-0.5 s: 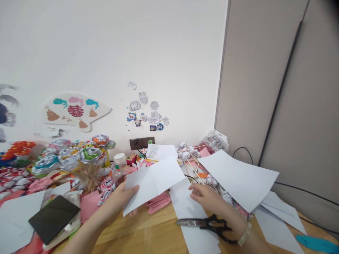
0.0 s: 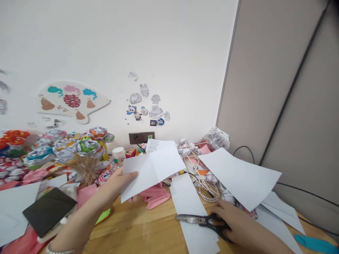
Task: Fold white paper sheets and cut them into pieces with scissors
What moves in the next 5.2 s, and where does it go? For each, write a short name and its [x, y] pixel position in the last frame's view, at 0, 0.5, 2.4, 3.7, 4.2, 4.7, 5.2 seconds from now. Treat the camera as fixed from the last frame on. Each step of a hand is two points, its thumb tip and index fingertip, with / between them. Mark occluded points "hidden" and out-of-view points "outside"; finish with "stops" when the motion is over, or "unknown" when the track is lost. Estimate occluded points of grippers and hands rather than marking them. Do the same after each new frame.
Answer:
stack of white paper sheets: [153, 169] [148, 167] [158, 171] [156, 169] [155, 169] [154, 171] [158, 174]
black-handled scissors: [208, 223] [201, 219] [167, 197] [166, 196] [166, 194] [166, 193] [172, 191]
left hand: [141, 173]/[139, 172] [137, 173]/[134, 171] [146, 175]/[141, 177] [143, 175]/[142, 175] [145, 175]/[143, 173] [145, 175]/[142, 170] [150, 179]/[150, 172]

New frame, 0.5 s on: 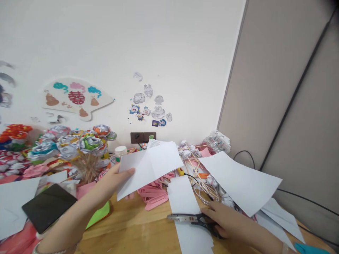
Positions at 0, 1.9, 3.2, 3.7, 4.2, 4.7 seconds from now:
stack of white paper sheets: [150, 167] [161, 170] [158, 169] [158, 169] [156, 171] [160, 174]
black-handled scissors: [202, 220] [180, 195] [175, 195] [174, 193] [175, 192] [181, 190]
left hand: [139, 171]/[137, 170] [149, 174]/[143, 176] [146, 174]/[145, 174] [148, 174]/[146, 172] [148, 174]/[144, 169] [153, 179]/[152, 172]
right hand: [219, 227]/[202, 216] [180, 216]/[162, 207] [174, 218]/[170, 209] [171, 216]/[171, 210] [173, 213]/[171, 211] [175, 207]/[174, 209]

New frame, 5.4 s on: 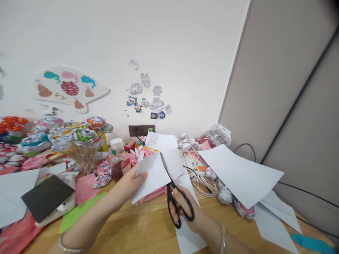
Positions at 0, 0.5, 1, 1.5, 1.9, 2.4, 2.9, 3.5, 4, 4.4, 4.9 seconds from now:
stack of white paper sheets: [154, 174] [153, 176] [153, 179] [154, 180] [157, 183] [156, 181] [127, 178] [132, 180] [137, 185] [141, 189] [146, 191]
black-handled scissors: [173, 187] [172, 190] [171, 189] [171, 189] [172, 189] [174, 184] [175, 216] [160, 231] stops
small stack of white paper squares: [174, 164] [170, 166] [171, 170] [173, 172] [179, 174] [178, 182] [178, 182] [171, 181] [164, 169] [139, 193] hidden
left hand: [152, 174]/[152, 169] [153, 176]/[151, 176] [153, 178]/[150, 178] [157, 179]/[154, 178] [159, 181]/[155, 181] [159, 180]/[156, 184] [133, 177]/[131, 173] [133, 179]/[134, 176] unknown
right hand: [173, 188]/[170, 200] [169, 190]/[170, 199] [171, 187]/[171, 199] [173, 185]/[168, 199] [176, 184]/[170, 201] [174, 182]/[169, 193] [188, 227]/[183, 220] [161, 195]/[170, 175] [176, 167]/[172, 164] [153, 189]/[155, 173] [152, 193]/[153, 186]

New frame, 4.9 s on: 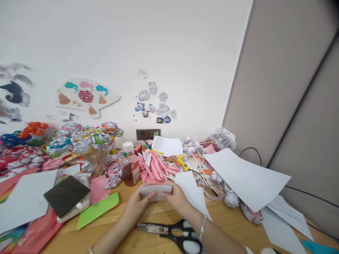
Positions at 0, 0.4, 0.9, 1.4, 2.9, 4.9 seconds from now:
stack of white paper sheets: [155, 192] [157, 189] [156, 193] [155, 202] [143, 189] [145, 188]
long white paper strips: [193, 199] [193, 199] [193, 199] [193, 199] [193, 203] [225, 166]
left hand: [155, 192]/[155, 187] [154, 189]/[151, 177] [156, 191]/[159, 191] [148, 186]/[156, 190] [140, 185]/[137, 183] [142, 181]/[140, 181]
right hand: [161, 193]/[161, 187] [160, 194]/[158, 185] [161, 193]/[158, 187] [159, 193]/[158, 188] [194, 182]/[192, 177] [179, 234]/[170, 210]

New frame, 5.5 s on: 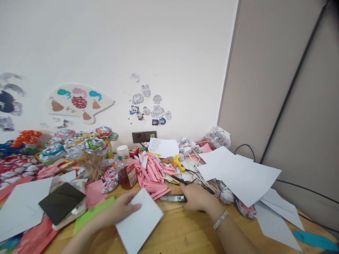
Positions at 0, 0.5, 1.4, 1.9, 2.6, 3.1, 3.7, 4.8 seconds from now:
stack of white paper sheets: [139, 221] [141, 226] [137, 229] [133, 233] stops
black-handled scissors: [185, 199] [190, 177] [187, 177] [191, 182] stops
single white paper square: hidden hidden hidden [138, 189] [163, 197] [162, 227] [160, 215] [159, 213]
left hand: [142, 204]/[145, 197] [139, 248]/[145, 221] unknown
right hand: [187, 205]/[182, 195] [192, 181]/[190, 176] [190, 181]/[188, 176] [160, 196]/[160, 183] [170, 196]/[166, 191] [167, 205]/[163, 205] [167, 196]/[162, 190] [168, 201]/[161, 190]

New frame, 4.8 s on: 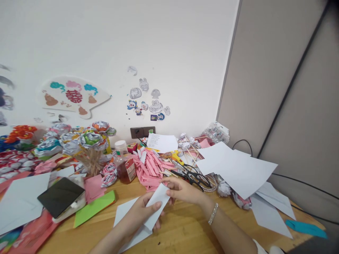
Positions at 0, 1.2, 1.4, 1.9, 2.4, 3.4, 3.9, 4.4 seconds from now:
single white paper square: [157, 205] [162, 197] [161, 197] [157, 218] [157, 215] [149, 192] [150, 193] [153, 190]
left hand: [164, 201]/[166, 199] [158, 195]/[159, 200] [158, 194]/[158, 199] [159, 203]/[161, 220] [162, 200]/[165, 210] [153, 194]/[154, 186] [144, 189]/[147, 192] [151, 188]/[153, 194]
right hand: [166, 194]/[160, 184] [167, 181]/[168, 188] [167, 179]/[167, 187] [160, 194]/[159, 201] [160, 198]/[161, 203] [161, 184]/[157, 194] [162, 192]/[165, 199] [166, 182]/[168, 189]

